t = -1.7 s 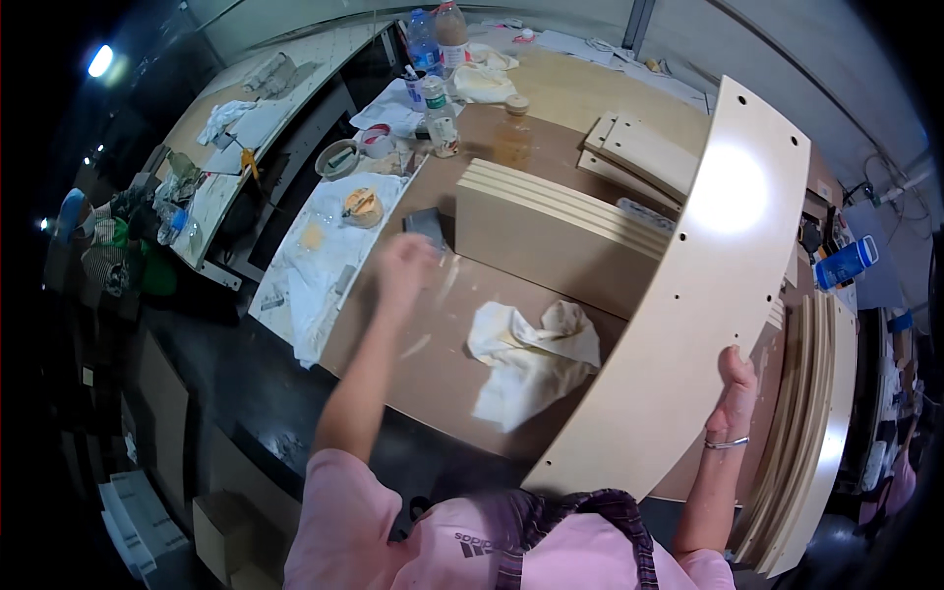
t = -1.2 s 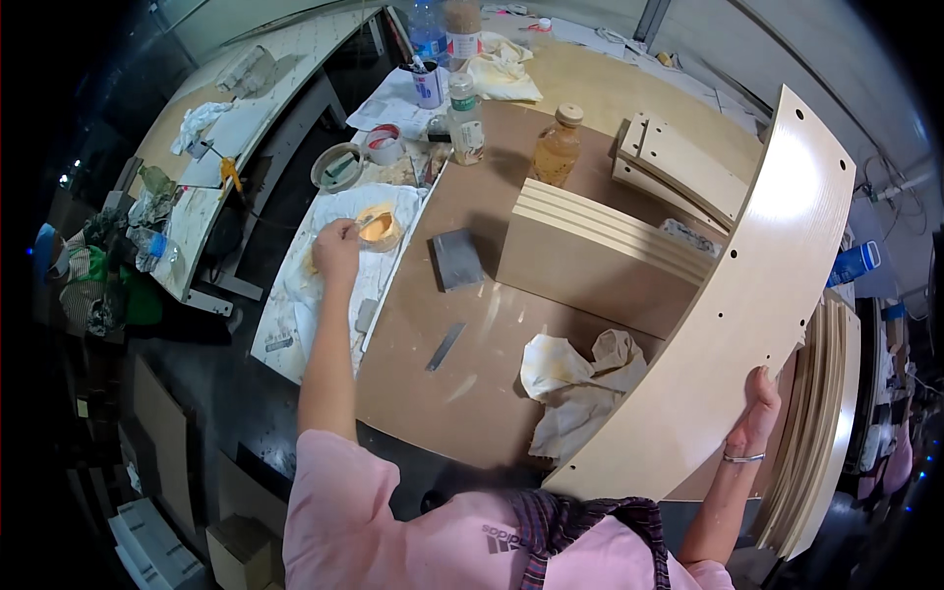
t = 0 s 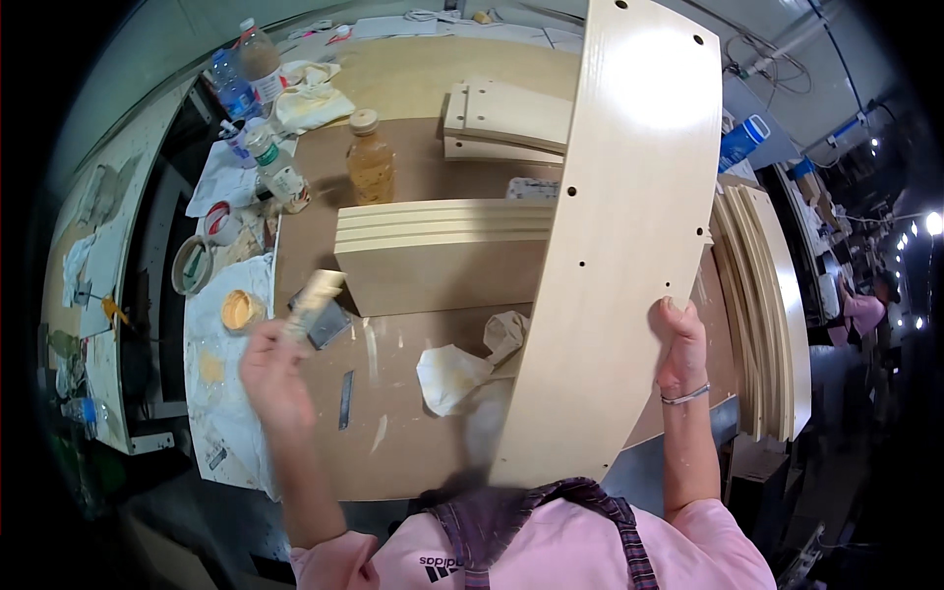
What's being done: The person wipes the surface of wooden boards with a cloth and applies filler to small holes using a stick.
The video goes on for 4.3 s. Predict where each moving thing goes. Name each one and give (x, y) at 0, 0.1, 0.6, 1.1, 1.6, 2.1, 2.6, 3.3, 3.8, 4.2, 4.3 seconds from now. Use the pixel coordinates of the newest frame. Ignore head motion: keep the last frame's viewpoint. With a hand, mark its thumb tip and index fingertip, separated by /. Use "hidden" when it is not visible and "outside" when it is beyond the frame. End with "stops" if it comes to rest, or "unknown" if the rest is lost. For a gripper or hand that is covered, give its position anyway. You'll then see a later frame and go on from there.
light wooden board with holes: (630, 243) (636, 248) (637, 255) (639, 259) (645, 260) (644, 251) (650, 243) (677, 303) (698, 307) (672, 342) (639, 360)
stained white cloth: (469, 372) (469, 372) (469, 372) (469, 372) (469, 372) (469, 372) (469, 372) (476, 366) (669, 338) (637, 313) (667, 327)
filler-coated stick: (310, 307) (422, 307) (555, 297) (562, 299) (511, 299) (236, 312) (236, 315) (234, 322) stops
left hand: (289, 337)/(289, 331) (370, 336)/(370, 330) (499, 321)/(498, 314) (505, 322)/(502, 317) (448, 325)/(446, 321) (235, 342)/(236, 335) (231, 326)/(228, 324) (494, 369)/(509, 350) (672, 360)/(699, 345) (646, 368)/(675, 348) (667, 373)/(692, 353)
right hand: (664, 298)/(651, 282) (668, 302)/(652, 284) (676, 319)/(657, 301) (678, 320)/(657, 305) (680, 327)/(660, 309) (671, 326)/(670, 306) (680, 309)/(683, 279) (713, 324)/(699, 311) (731, 339)/(717, 331) (704, 397)/(695, 379) (692, 421)/(682, 401)

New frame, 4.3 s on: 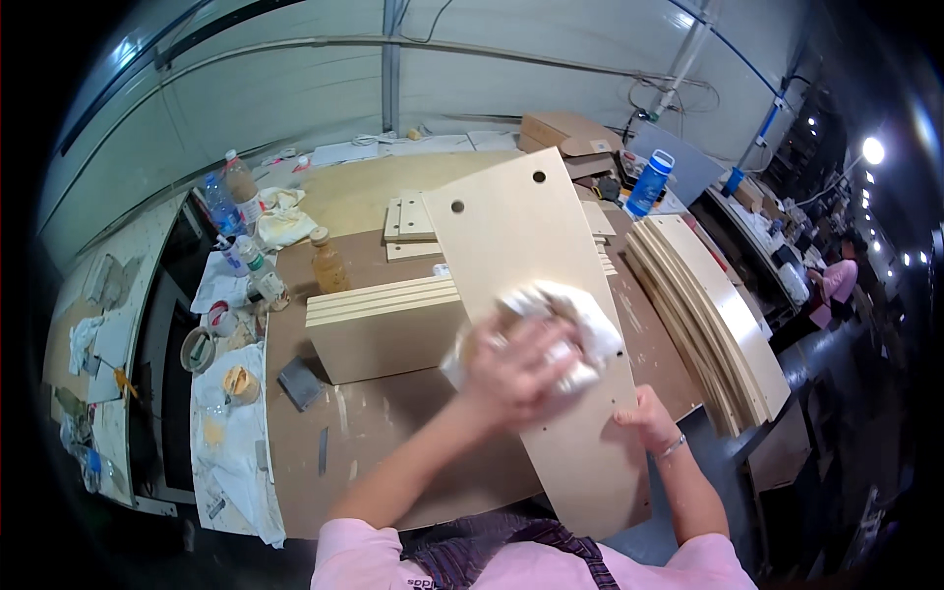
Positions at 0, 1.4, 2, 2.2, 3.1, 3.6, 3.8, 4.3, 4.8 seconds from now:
light wooden board with holes: (553, 376) (575, 449) (581, 451) (595, 449) (614, 434) (618, 432) (611, 425) (595, 428) (586, 445)
stained white cloth: (543, 332) (550, 359) (447, 294) (424, 328) (474, 361) (454, 383) stops
left hand: (555, 368)/(566, 344) (519, 370)/(537, 348) (445, 295)/(447, 286) (417, 324)/(419, 318) (483, 369)/(480, 359) (498, 378)/(496, 355) (491, 380)/(491, 362) (472, 376)/(473, 372) (446, 398)/(456, 399)
right hand: (617, 417)/(609, 405) (642, 464)/(640, 462) (650, 461)/(654, 461) (657, 462)/(659, 463) (669, 449)/(675, 455) (673, 454)/(675, 458) (674, 457)/(675, 460) (660, 449)/(659, 445) (643, 433)/(651, 440)

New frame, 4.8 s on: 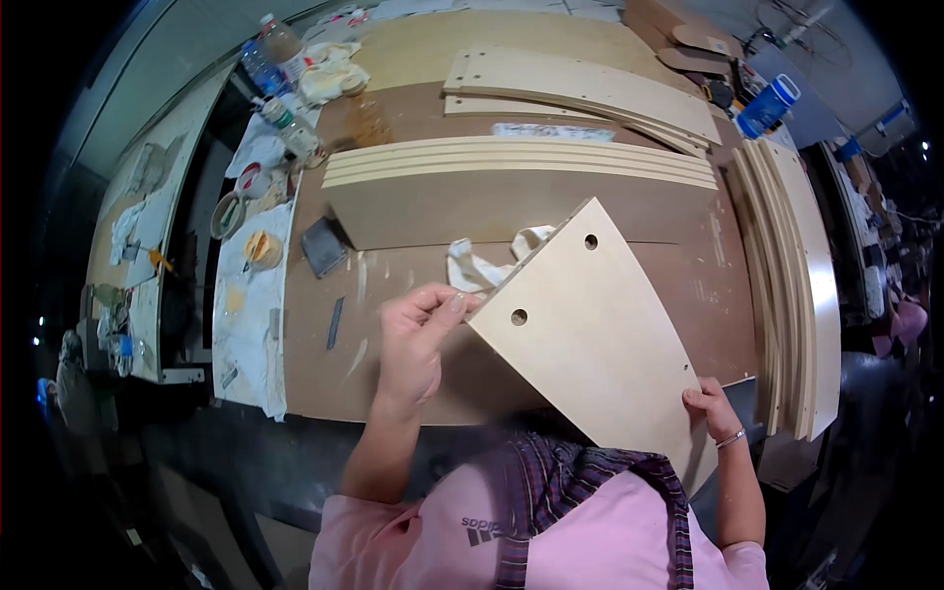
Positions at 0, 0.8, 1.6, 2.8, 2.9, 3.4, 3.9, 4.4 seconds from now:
light wooden board with holes: (619, 381) (597, 389) (596, 402) (604, 400) (604, 399) (611, 397) (636, 404) (647, 416)
stained white cloth: (491, 268) (491, 268) (491, 268) (491, 268) (491, 268) (491, 268) (491, 268) (504, 237)
filler-coated stick: (255, 254) (256, 255) (360, 313) (368, 307) (372, 311) (255, 255) stops
left hand: (458, 298)/(472, 301) (253, 265)/(248, 264) (331, 308)/(333, 308) (339, 305)/(340, 305) (338, 304)/(339, 306) (252, 258)/(254, 257) (401, 283)/(389, 249) (515, 271)/(508, 263)
right hand: (684, 392)/(689, 402) (663, 405)/(668, 417) (661, 423)/(663, 432) (663, 418)/(667, 430) (663, 417)/(667, 430) (666, 420)/(668, 431) (684, 438)/(682, 447) (694, 456)/(689, 465)

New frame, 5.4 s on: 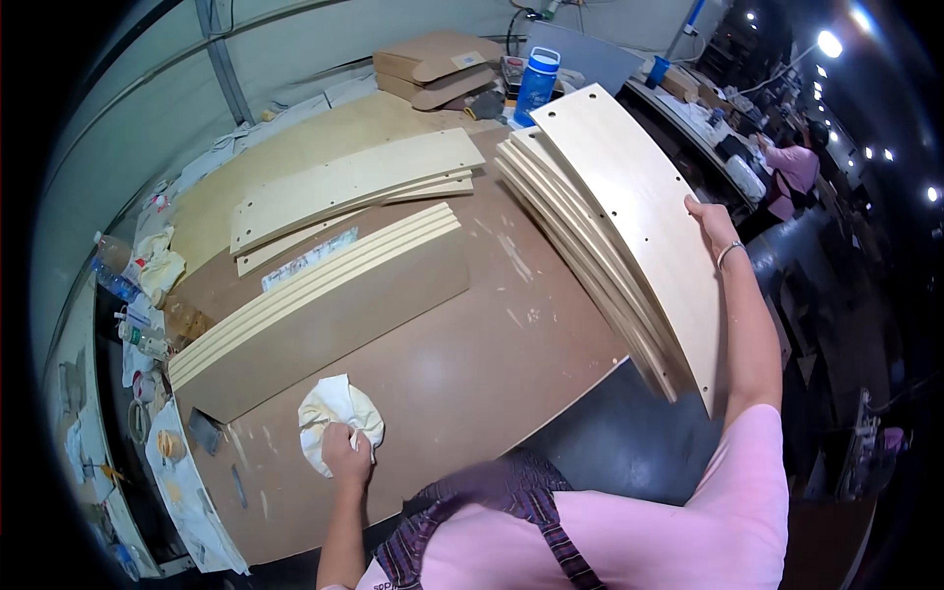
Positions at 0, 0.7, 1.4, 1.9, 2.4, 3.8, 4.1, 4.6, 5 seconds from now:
light wooden board with holes: (656, 221) (634, 214) stops
light wooden board with holes: (327, 322) (327, 322) (334, 332) (367, 362) (411, 410) (421, 404) stops
stained white cloth: (339, 419) (342, 416) (224, 436) (237, 436) (323, 419) (504, 376) (532, 368) (491, 335) (476, 336)
left hand: (360, 435)/(353, 439) (368, 434)/(354, 421) (217, 443)/(210, 433) (231, 433)/(224, 424) (366, 416)/(342, 397) (466, 391)/(462, 364) (561, 377)/(569, 367) (537, 349)/(542, 337) (523, 348)/(527, 332)
right hand: (684, 196)/(682, 208) (624, 187)/(627, 188) (454, 250)/(459, 236) (507, 262)/(519, 265) (573, 321)/(563, 327) (572, 307)/(544, 327) (585, 303)/(545, 330) (579, 311)/(545, 327) (579, 309)/(545, 331)

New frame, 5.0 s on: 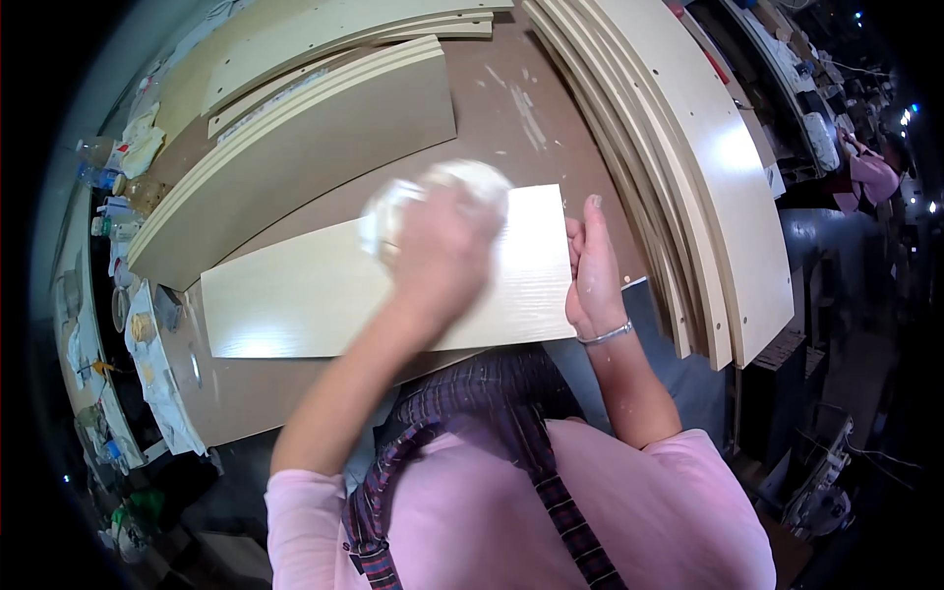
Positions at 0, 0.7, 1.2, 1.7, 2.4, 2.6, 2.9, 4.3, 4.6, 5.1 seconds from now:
stained white cloth: (434, 211) (382, 310) (239, 266) (270, 306) (206, 354) (241, 339) (227, 338) (220, 345) (230, 333) (234, 329)
left hand: (501, 238)/(511, 218) (382, 329)/(373, 306) (256, 277)/(241, 252) (266, 318)/(254, 304) (232, 354)/(223, 341) (269, 346)/(252, 330) (273, 355)/(242, 329) (258, 350)/(234, 329) (268, 340)/(243, 315) (274, 350)/(246, 319)
right hand: (593, 204)/(541, 220) (574, 239)/(558, 242) (604, 242)/(581, 247) (631, 262)/(608, 258) (619, 232)/(597, 223) (611, 231)/(587, 230) (616, 232)/(596, 229) stops

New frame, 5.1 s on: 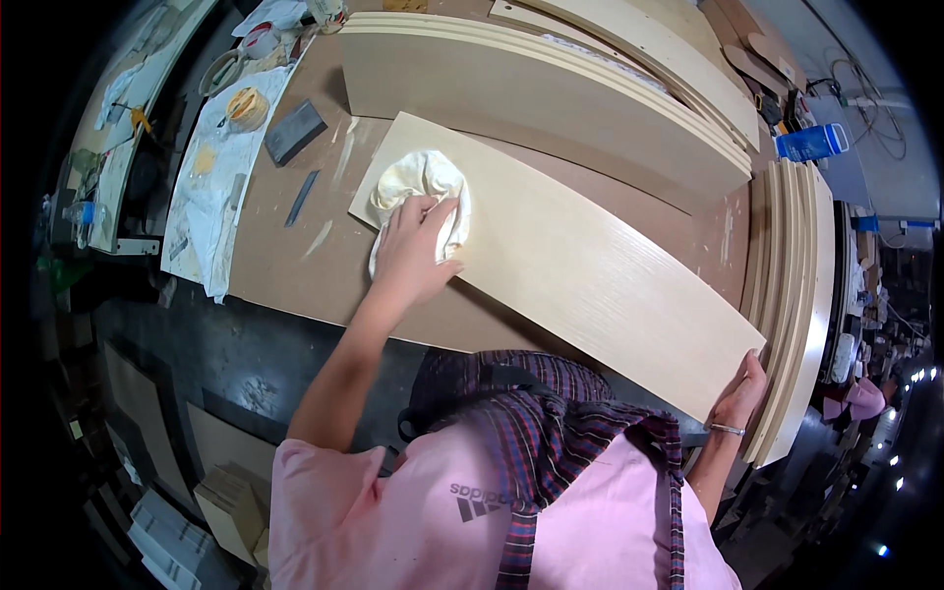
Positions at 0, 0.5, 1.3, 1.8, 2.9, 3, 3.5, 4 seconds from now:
light wooden board with holes: (558, 258) (554, 258) (558, 255) (617, 272) (638, 290) (650, 303) (689, 320) (698, 324)
stained white cloth: (420, 204) (411, 209) (340, 160) (346, 173) (662, 316) (653, 254) (668, 328) (733, 202)
left hand: (453, 258)/(449, 206) (443, 252)/(446, 209) (332, 123)/(348, 127) (315, 174)/(328, 165) (620, 323)/(652, 321) (620, 272)/(640, 275) (658, 310)/(670, 303) (720, 242)/(743, 229)
right hand: (753, 349)/(738, 339) (752, 345)/(738, 336) (771, 360)/(755, 347) (852, 402)/(837, 386) (809, 379)/(797, 315) (807, 377)/(794, 315) (804, 375)/(787, 313) (782, 385)/(794, 321)

